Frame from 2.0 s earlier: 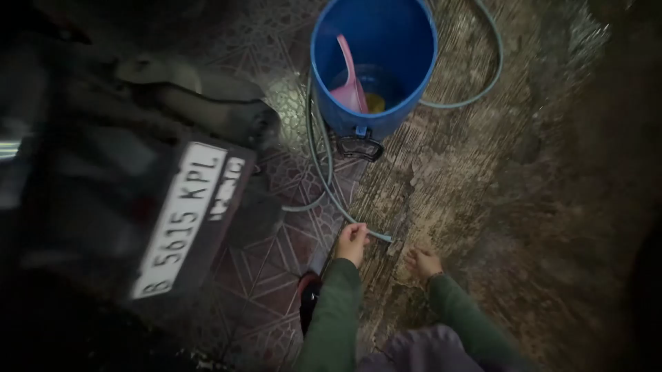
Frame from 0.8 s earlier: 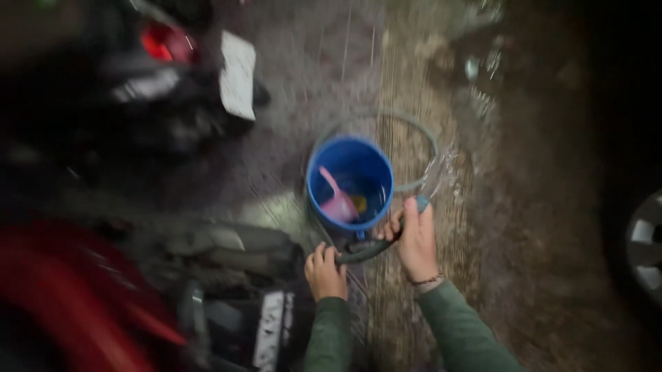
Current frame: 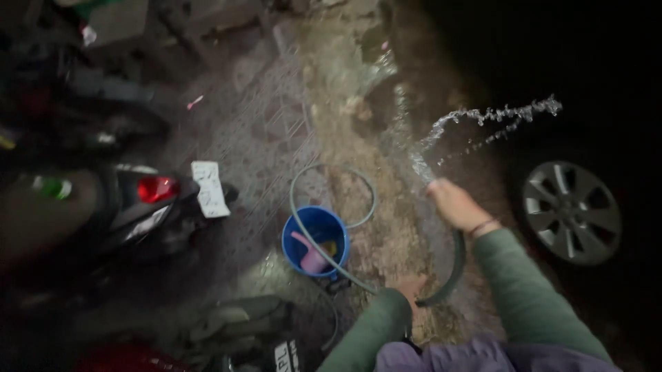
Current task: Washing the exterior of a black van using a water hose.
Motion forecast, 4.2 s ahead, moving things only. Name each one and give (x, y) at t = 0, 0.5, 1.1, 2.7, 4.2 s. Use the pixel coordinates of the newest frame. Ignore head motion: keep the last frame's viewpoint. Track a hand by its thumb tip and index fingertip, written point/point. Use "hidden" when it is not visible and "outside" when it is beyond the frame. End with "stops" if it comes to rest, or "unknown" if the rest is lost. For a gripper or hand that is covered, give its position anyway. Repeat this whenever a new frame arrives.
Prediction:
gray-green water hose: (440, 296) (399, 314) outside outside outside
left hand: (423, 279)/(420, 272) (368, 242)/(361, 242) (405, 243)/(404, 236) unknown
right hand: (432, 186)/(427, 191) (381, 254)/(392, 257) (471, 271)/(474, 285) outside unknown

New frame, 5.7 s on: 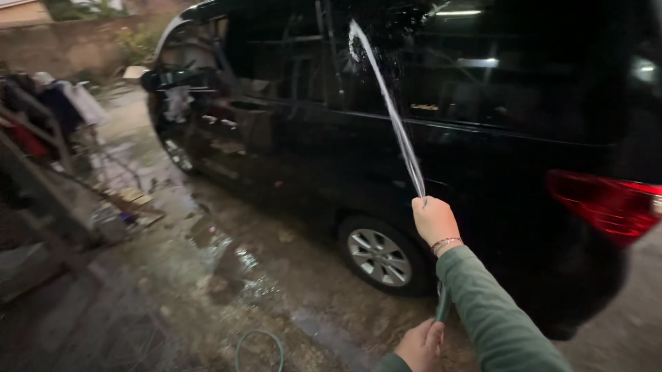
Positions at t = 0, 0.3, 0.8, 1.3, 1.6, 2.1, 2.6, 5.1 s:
gray-green water hose: (443, 306) (412, 278) (374, 249) (354, 244) (349, 244) (361, 257) (409, 307) outside
left hand: (439, 324)/(439, 341) (409, 298)/(411, 315) (371, 265)/(374, 281) (352, 259)/(357, 273) (347, 259)/(351, 273) (356, 270)/(358, 287) (394, 317)/(390, 333) unknown
right hand: (418, 198)/(420, 210) (387, 183)/(388, 195) (354, 165)/(356, 177) (327, 168)/(331, 178) (322, 170)/(327, 179) (345, 183)/(349, 193) (429, 235)/(428, 248) outside

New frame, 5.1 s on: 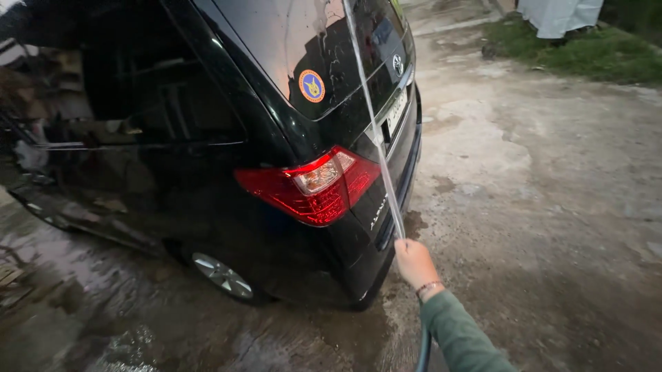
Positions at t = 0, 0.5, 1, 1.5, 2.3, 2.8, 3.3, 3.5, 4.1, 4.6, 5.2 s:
gray-green water hose: (425, 347) (451, 360) (454, 355) (465, 357) (478, 322) (440, 270) (398, 264) (392, 252) (384, 242) (410, 247) (432, 274)
right hand: (398, 239)/(399, 248) (427, 257)/(425, 268) (428, 269)/(428, 280) (431, 277)/(435, 291) (452, 240)/(451, 254) (404, 165)/(400, 177) (351, 161)/(348, 174) (348, 152)/(345, 167) (363, 138)/(361, 149) (390, 149)/(391, 161) (407, 195)/(408, 206)

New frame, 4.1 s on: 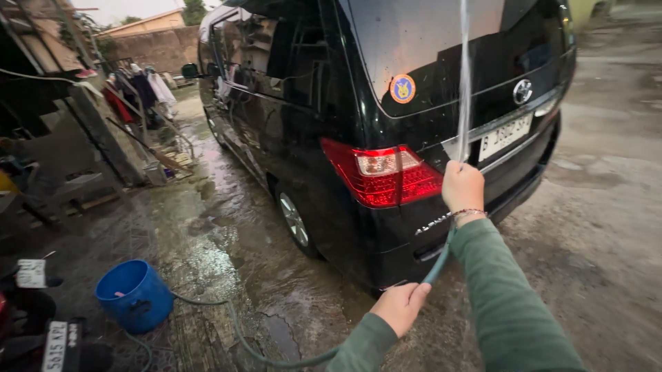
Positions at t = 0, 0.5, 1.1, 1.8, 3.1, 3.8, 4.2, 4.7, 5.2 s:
gray-green water hose: (438, 266) (468, 285) (492, 329) (453, 371) (281, 275) (254, 193) (248, 199) (238, 158) (242, 109)
left hand: (428, 287)/(421, 302) (453, 307)/(447, 318) (482, 349)/(471, 362) outside (273, 290)/(266, 301) (247, 201)/(244, 206) (245, 243)/(244, 241) (228, 197)/(224, 199) (219, 132)/(216, 137)
right hand: (454, 161)/(451, 172) (485, 182)/(484, 195) (497, 238)/(496, 251) (423, 276)/(425, 287) (283, 213)/(286, 222) (262, 146)/(265, 155) (250, 129)/(255, 138) (253, 90)/(251, 101) (273, 35)/(275, 47)

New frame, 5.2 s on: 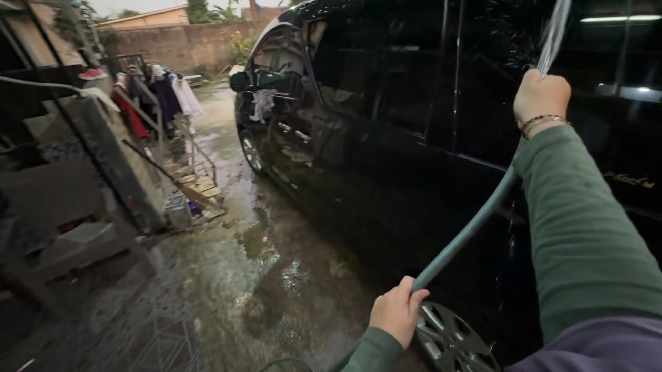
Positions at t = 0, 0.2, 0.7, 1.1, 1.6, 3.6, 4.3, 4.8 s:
gray-green water hose: (468, 232) (479, 227) (524, 248) (507, 296) (412, 268) (279, 292) (316, 232) (305, 202)
left hand: (426, 290)/(411, 294) (433, 281)/(418, 285) (460, 296)/(446, 297) (464, 348)/(456, 338) (384, 317)/(376, 322) (216, 277)/(216, 283) (212, 234)/(213, 235) (226, 207)/(227, 208)
right hand: (535, 72)/(527, 95) (561, 61)/(551, 86) (637, 89)/(624, 114) (524, 141)/(532, 154) (418, 147)/(424, 160) (380, 177)/(382, 191) (340, 150)/(347, 160) (323, 135)/(329, 144)

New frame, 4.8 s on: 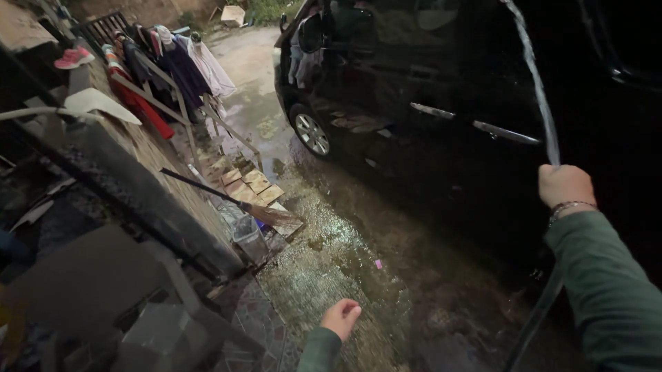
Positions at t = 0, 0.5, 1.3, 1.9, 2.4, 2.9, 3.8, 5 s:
gray-green water hose: (541, 308) (439, 229) (327, 136) (310, 100) (300, 96) (294, 92) (292, 97) (315, 73)
left hand: (359, 309)/(357, 306) (308, 249)/(308, 249) (326, 160)/(336, 164) (306, 116)/(312, 117) (291, 108)/(296, 111) (291, 103)/(297, 107) (284, 104)/(289, 107) (306, 90)/(312, 92)
right hand: (547, 163)/(555, 178) (450, 109)/(456, 126) (332, 70)/(329, 74) (309, 43)/(310, 55) (304, 46)/(308, 58) (289, 47)/(292, 57) (287, 59)/(294, 67) (329, 13)/(327, 26)

